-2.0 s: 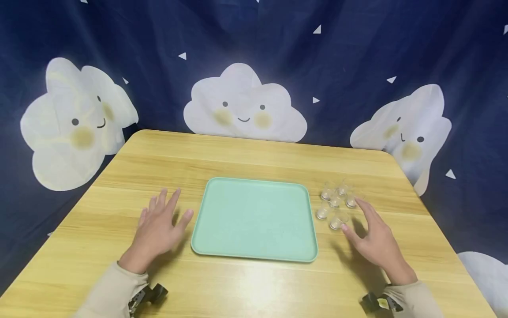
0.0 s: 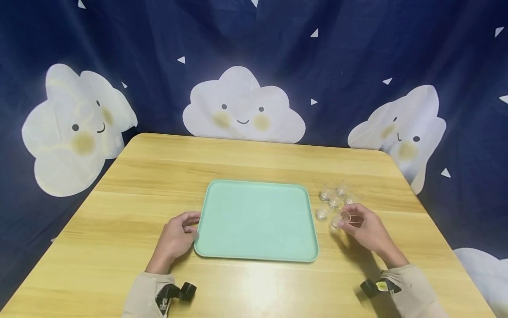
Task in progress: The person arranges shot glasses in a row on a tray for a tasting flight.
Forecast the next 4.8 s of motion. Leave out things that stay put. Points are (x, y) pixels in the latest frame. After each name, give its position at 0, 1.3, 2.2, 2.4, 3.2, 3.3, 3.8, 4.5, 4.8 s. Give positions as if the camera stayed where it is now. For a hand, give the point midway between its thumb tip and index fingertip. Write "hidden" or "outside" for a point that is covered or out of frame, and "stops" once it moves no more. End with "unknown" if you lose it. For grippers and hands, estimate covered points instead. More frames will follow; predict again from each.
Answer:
clear shot glass: (341, 220) (328, 210) (308, 202) (304, 200) (281, 193) (278, 194) (265, 191) (246, 190) (239, 190)
right hand: (340, 217) (326, 208) (306, 198) (299, 195) (277, 193) (274, 191) (260, 189) (240, 188) (234, 188)

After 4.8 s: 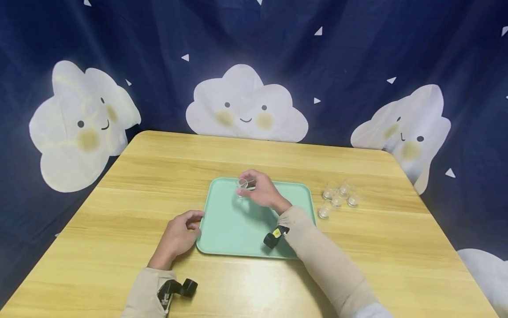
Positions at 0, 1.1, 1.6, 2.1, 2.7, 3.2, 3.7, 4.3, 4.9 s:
clear shot glass: (242, 188) (220, 192) stops
right hand: (236, 186) (214, 190) (211, 191) (211, 191) (219, 190) (240, 187) (274, 182) (315, 180) (333, 191)

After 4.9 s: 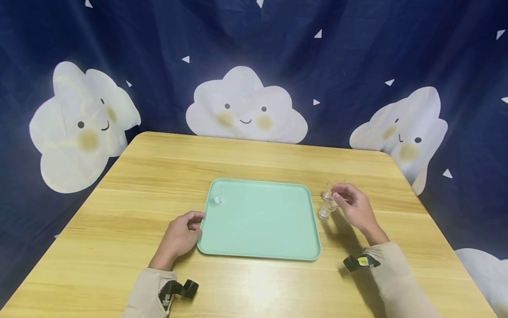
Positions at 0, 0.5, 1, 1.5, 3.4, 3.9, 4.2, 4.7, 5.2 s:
clear shot glass: (325, 211) (325, 211) (327, 210) (327, 210) (303, 197) (291, 194) (284, 192) (271, 192) (260, 193)
right hand: (333, 192) (333, 200) (328, 207) (326, 210) (302, 197) (289, 193) (282, 191) (268, 190) (256, 192)

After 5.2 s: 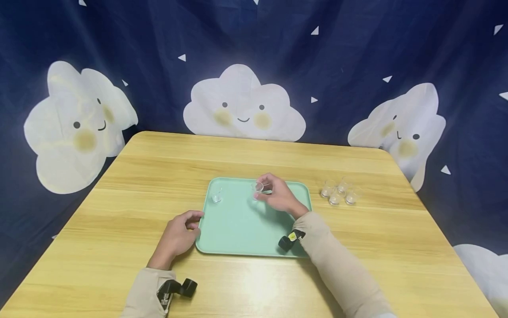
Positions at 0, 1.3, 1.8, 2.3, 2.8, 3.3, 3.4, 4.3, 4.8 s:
clear shot glass: (258, 192) (236, 194) (233, 193) stops
right hand: (254, 190) (232, 192) (229, 192) (229, 192) (243, 188) (273, 180) (280, 179) (359, 175) (367, 186)

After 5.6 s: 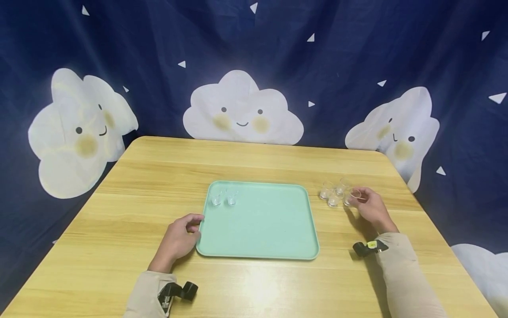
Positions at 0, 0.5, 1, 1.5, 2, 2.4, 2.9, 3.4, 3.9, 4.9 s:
clear shot glass: (352, 199) (352, 198) (353, 189) (343, 186) (329, 181) (315, 184) (292, 187) (275, 190) (261, 193) (249, 195)
right hand: (351, 195) (353, 191) (354, 184) (344, 181) (328, 179) (313, 182) (288, 184) (270, 189) (257, 192) (245, 194)

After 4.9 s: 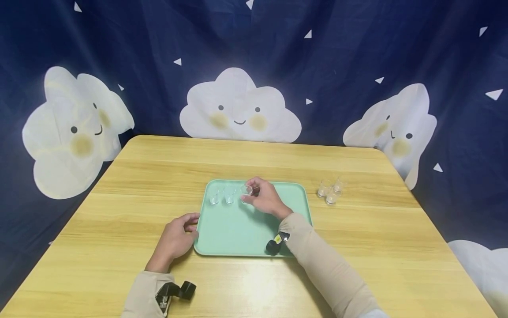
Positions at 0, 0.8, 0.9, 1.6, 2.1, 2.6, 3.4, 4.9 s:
clear shot glass: (332, 198) (332, 198) (332, 198) (332, 198) (332, 198) (332, 198) (334, 197) (316, 194)
right hand: (242, 193) (256, 187) (262, 185) (322, 175) (345, 180) (339, 188) (332, 192) (314, 187)

